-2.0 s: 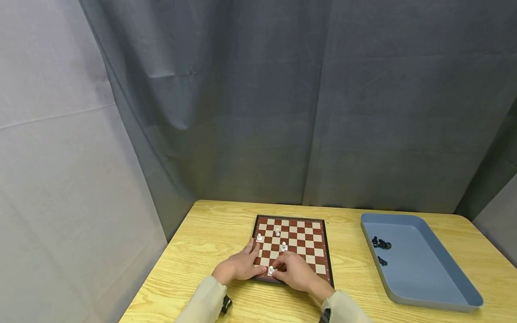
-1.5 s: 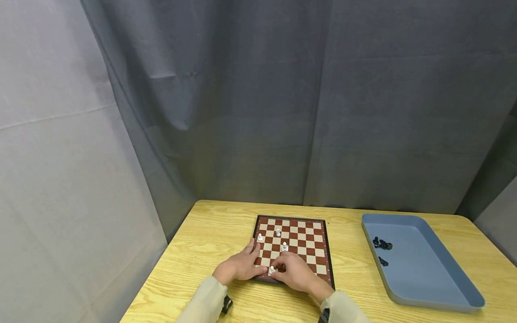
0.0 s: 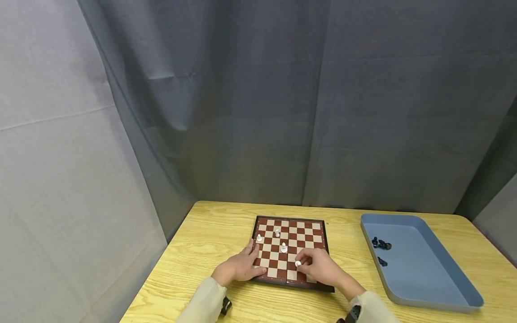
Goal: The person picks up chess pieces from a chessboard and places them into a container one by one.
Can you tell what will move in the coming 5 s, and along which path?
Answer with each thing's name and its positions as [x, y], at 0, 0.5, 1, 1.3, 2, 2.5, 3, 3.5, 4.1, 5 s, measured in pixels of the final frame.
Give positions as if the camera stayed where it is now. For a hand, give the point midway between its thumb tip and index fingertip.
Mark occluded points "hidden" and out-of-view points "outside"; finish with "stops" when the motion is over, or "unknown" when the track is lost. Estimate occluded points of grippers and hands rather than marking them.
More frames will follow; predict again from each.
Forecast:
small white chess pawn: [298, 264] [325, 253] [352, 245] [371, 241] [391, 242] [381, 256] stops
right hand: [302, 262] [327, 252] [353, 243] [370, 238] [391, 239] [385, 238] [352, 235] [325, 242] [302, 248] [291, 246]

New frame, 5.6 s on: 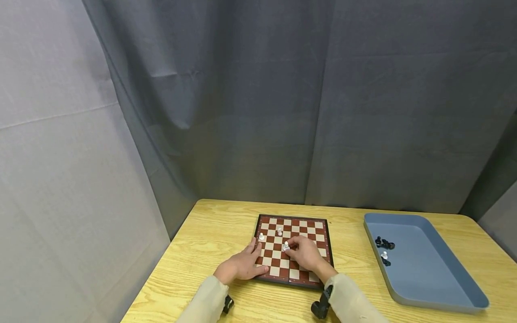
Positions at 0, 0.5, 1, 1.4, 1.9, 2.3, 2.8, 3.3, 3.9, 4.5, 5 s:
tall white chess piece: [286, 246] [286, 246] [287, 248] [292, 247] [302, 247] [314, 245] [334, 241] [355, 236] [379, 236] [399, 240] [420, 275]
right hand: [291, 246] [291, 246] [293, 248] [297, 247] [306, 246] [317, 244] [335, 239] [354, 233] [376, 233] [395, 236] [407, 238]

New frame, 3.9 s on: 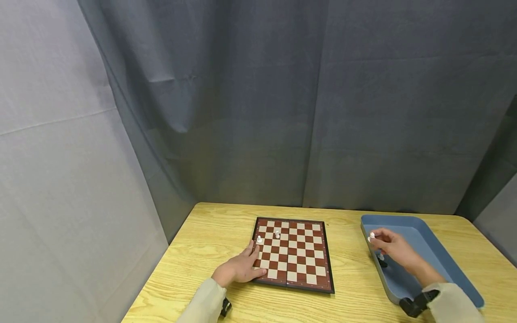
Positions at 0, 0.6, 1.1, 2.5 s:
tall white chess piece: [372, 237] [391, 240] [410, 274] [410, 274]
right hand: [372, 235] [392, 237] [403, 239] [319, 230]

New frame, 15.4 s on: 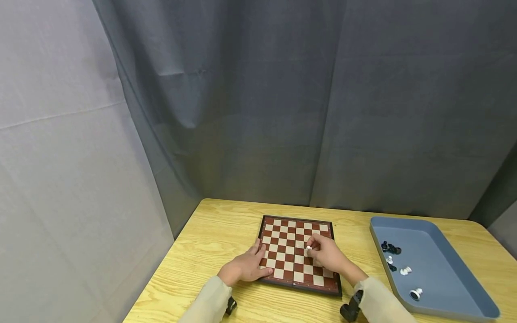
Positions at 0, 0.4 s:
small white chess pawn: [309, 249] [331, 246]
right hand: [313, 246] [335, 243]

